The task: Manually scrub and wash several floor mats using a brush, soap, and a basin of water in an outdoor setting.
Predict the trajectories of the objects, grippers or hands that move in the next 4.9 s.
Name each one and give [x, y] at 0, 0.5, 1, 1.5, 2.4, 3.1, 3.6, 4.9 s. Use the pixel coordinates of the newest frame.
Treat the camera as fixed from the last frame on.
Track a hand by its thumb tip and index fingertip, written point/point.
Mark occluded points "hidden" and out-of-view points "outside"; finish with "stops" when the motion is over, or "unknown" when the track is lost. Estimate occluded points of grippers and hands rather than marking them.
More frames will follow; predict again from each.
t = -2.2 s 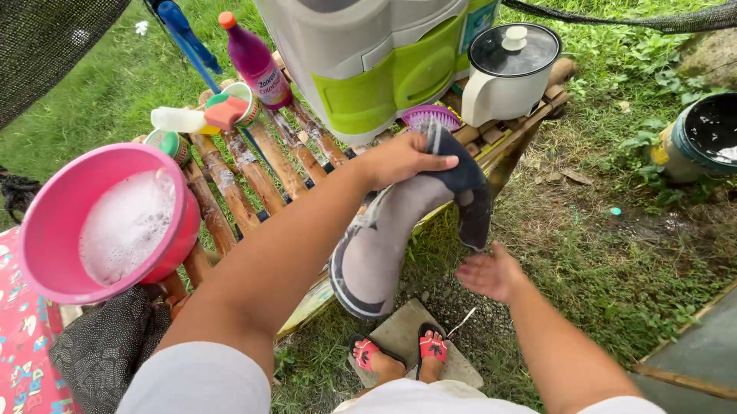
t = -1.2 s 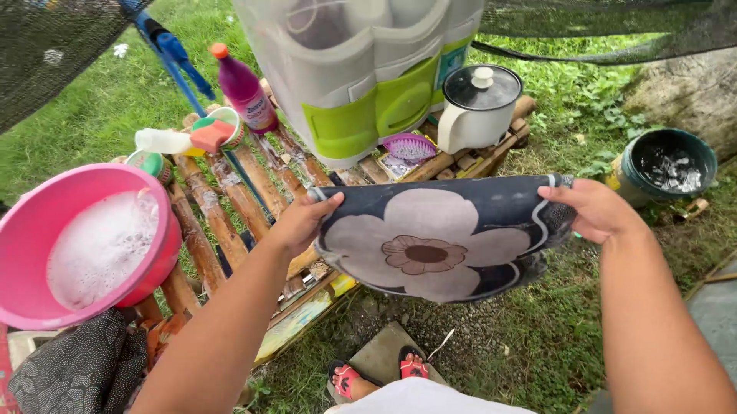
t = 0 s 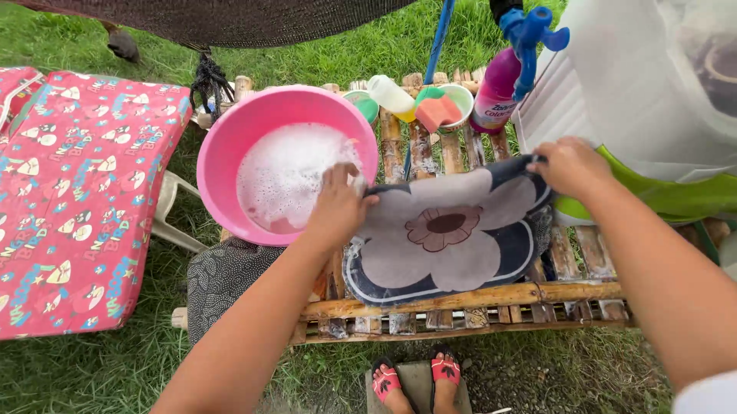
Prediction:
navy floor mat with pink flower: [444, 227] [460, 227] [459, 229] [454, 227] [475, 228] stops
purple scrub brush: [674, 251] [674, 251] [674, 251] [674, 251] [641, 252] [595, 273] stops
silver and yellow detergent sachet: [639, 260] [639, 260] [639, 260] [639, 260] [639, 260] [639, 260] [656, 261] [483, 270]
left hand: [378, 197]/[361, 188] [376, 181]/[363, 178] [463, 230]/[441, 190] [436, 191]/[416, 178] [509, 206]/[518, 214] [527, 255]/[506, 217] [476, 248]/[461, 218] [476, 279]/[468, 279]
right hand: [527, 167]/[537, 154] [540, 146]/[532, 140] [471, 210]/[471, 183] [464, 178]/[476, 163] [633, 263]/[661, 243] [670, 277]/[674, 262] [686, 260]/[683, 262] [483, 279]/[481, 278]

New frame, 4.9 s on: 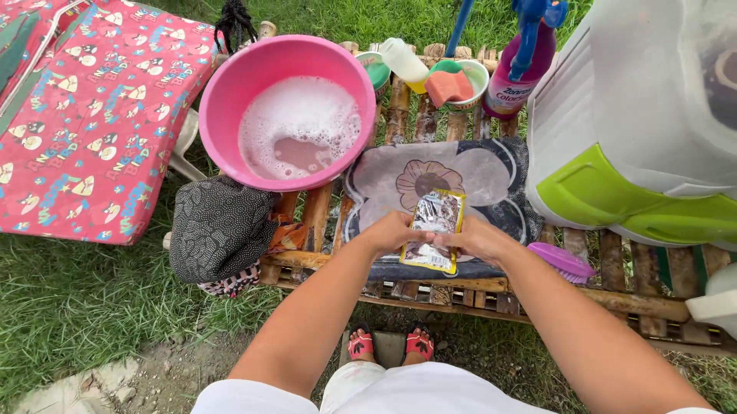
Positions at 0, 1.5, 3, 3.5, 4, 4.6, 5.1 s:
navy floor mat with pink flower: [432, 186] [432, 186] [432, 186] [433, 182] [426, 181] [423, 182] [414, 181]
purple scrub brush: [561, 261] [561, 261] [549, 242] [406, 208] [393, 219] [432, 145] [414, 127]
silver and yellow detergent sachet: [434, 230] [434, 254] [630, 278] stops
left hand: [431, 241]/[425, 241] [445, 229]/[437, 237] [429, 179]/[417, 145] [379, 238]/[359, 193] [366, 271]/[364, 235] [362, 270]/[358, 246] [360, 269]/[357, 245]
right hand: [436, 241]/[436, 241] [447, 230]/[459, 247] [547, 258]/[535, 222] [391, 215]/[397, 183] [384, 210]/[380, 178] [411, 151]/[413, 125] [389, 143]/[388, 117]

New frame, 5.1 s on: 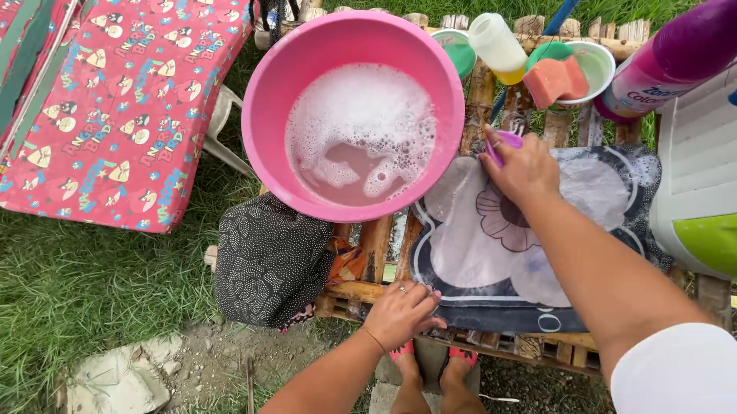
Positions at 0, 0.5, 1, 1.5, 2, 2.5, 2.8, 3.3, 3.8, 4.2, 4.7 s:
navy floor mat with pink flower: [512, 224] [540, 220] [530, 223] [501, 224] [501, 219] [500, 225] [504, 222] [510, 224] [519, 219] [522, 211] [530, 198]
purple scrub brush: [502, 145] [462, 158] [469, 201] [446, 285] [460, 289] [525, 293] [449, 294] [440, 278] [477, 255] [449, 253] [436, 184]
left hand: [444, 325]/[439, 296] [442, 324]/[439, 295] [436, 329]/[433, 298] [427, 327]/[424, 298] [417, 328]/[418, 299] [415, 319]/[419, 306] [418, 319]/[418, 309] [426, 322]/[425, 312] [431, 319]/[429, 311] [442, 315]/[436, 305] [439, 311]/[438, 300]
right hand: [474, 168]/[474, 137] [442, 181]/[446, 166] [456, 213]/[466, 191] [455, 287]/[471, 259] [438, 301]/[450, 273] [502, 294]/[527, 278] [429, 305]/[447, 278] [433, 299]/[441, 270] [460, 269]/[461, 240] [445, 273]/[430, 252] [432, 215]/[430, 197]

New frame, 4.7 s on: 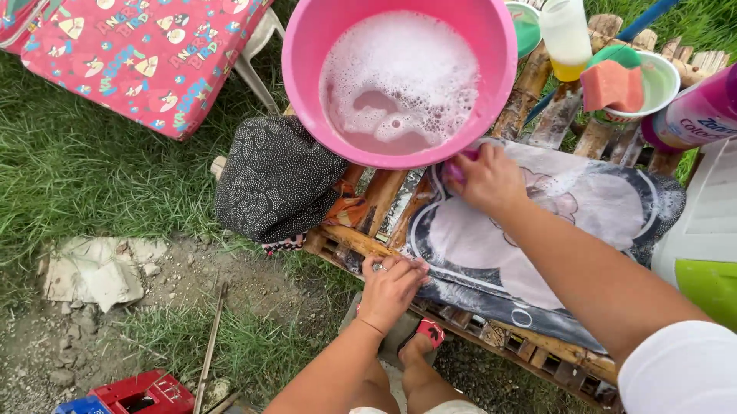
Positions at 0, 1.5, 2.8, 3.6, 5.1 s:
navy floor mat with pink flower: [547, 209] [508, 283] [454, 276] [447, 278] [484, 291]
purple scrub brush: [461, 166] [627, 318] [532, 206] [520, 222] [432, 243]
left hand: [425, 286]/[427, 275] [479, 381]/[476, 374] [386, 234]/[375, 236] stops
right hand: [447, 195]/[450, 176] [594, 325]/[654, 320] [503, 207]/[523, 183] [493, 224]/[516, 195] [411, 257]/[421, 223]

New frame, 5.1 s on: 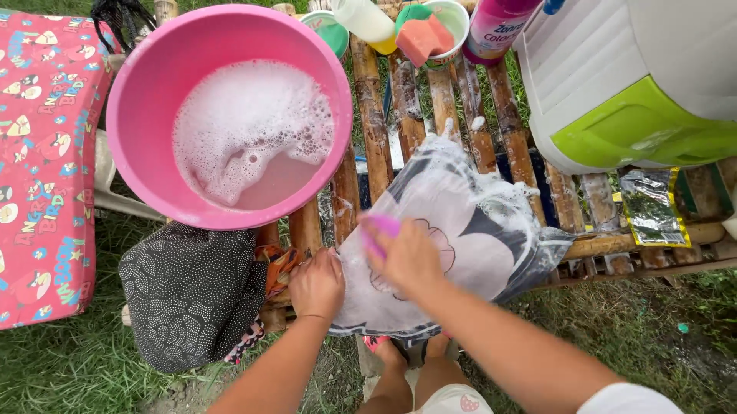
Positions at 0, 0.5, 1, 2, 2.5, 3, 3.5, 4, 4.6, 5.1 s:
navy floor mat with pink flower: [443, 244] [440, 240] [442, 234] [457, 253] [586, 212] [451, 254] [536, 235] [502, 213] [469, 204] [469, 204]
purple scrub brush: [379, 232] [365, 243] [397, 254] [576, 243] [605, 233] [530, 226] [487, 155] [474, 147] [432, 169] [412, 127]
left hand: [333, 251]/[329, 260] [336, 247]/[334, 255] [336, 248]/[331, 252] [416, 222]/[415, 214] [490, 184]/[492, 154] [388, 262]/[387, 248] [482, 279]/[472, 274] [397, 253]/[384, 255] [254, 164]/[256, 167] [424, 122]/[434, 139]
right hand: [369, 255]/[359, 221] [360, 268]/[347, 240] [389, 272]/[381, 240] [590, 230]/[587, 215] [631, 216]/[588, 210] [511, 204]/[507, 218] [492, 189]/[494, 134] [477, 178]/[472, 121] [419, 182]/[421, 148] [425, 119]/[408, 127]

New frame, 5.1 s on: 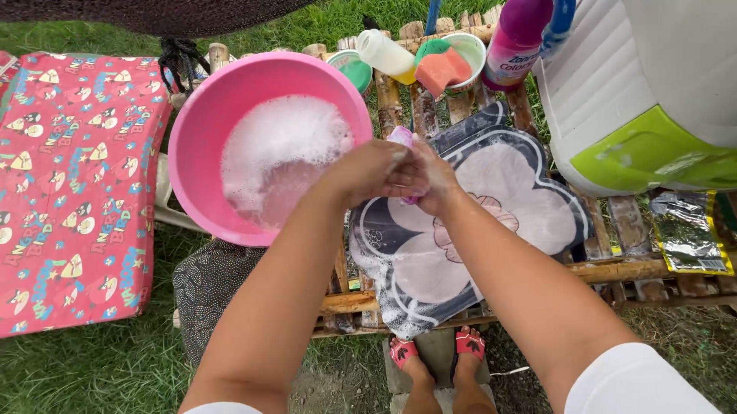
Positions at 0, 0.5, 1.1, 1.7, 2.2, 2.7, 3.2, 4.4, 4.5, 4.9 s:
navy floor mat with pink flower: [466, 224] [455, 228] [451, 230] [451, 239] [448, 232] [454, 235] [455, 238] [475, 235] [475, 232] [481, 231]
purple scrub brush: [403, 155] [555, 212] [464, 233] [388, 259] [408, 192] [456, 151] [472, 142] [585, 213] stops
left hand: [407, 150]/[419, 165] [371, 264]/[347, 245] [379, 270]/[347, 252] [353, 253]/[349, 253] [345, 251]/[343, 248] [353, 257]/[360, 259] [352, 260]/[361, 260] [408, 210]/[370, 199] [422, 203]/[386, 195] [460, 185]/[432, 180]
right hand: [414, 147]/[399, 155] [517, 218]/[522, 204] [450, 225]/[460, 219] [391, 263]/[397, 239] [393, 207]/[390, 180] [440, 160]/[446, 137] [455, 152]/[464, 127] [563, 221]/[582, 194] stops

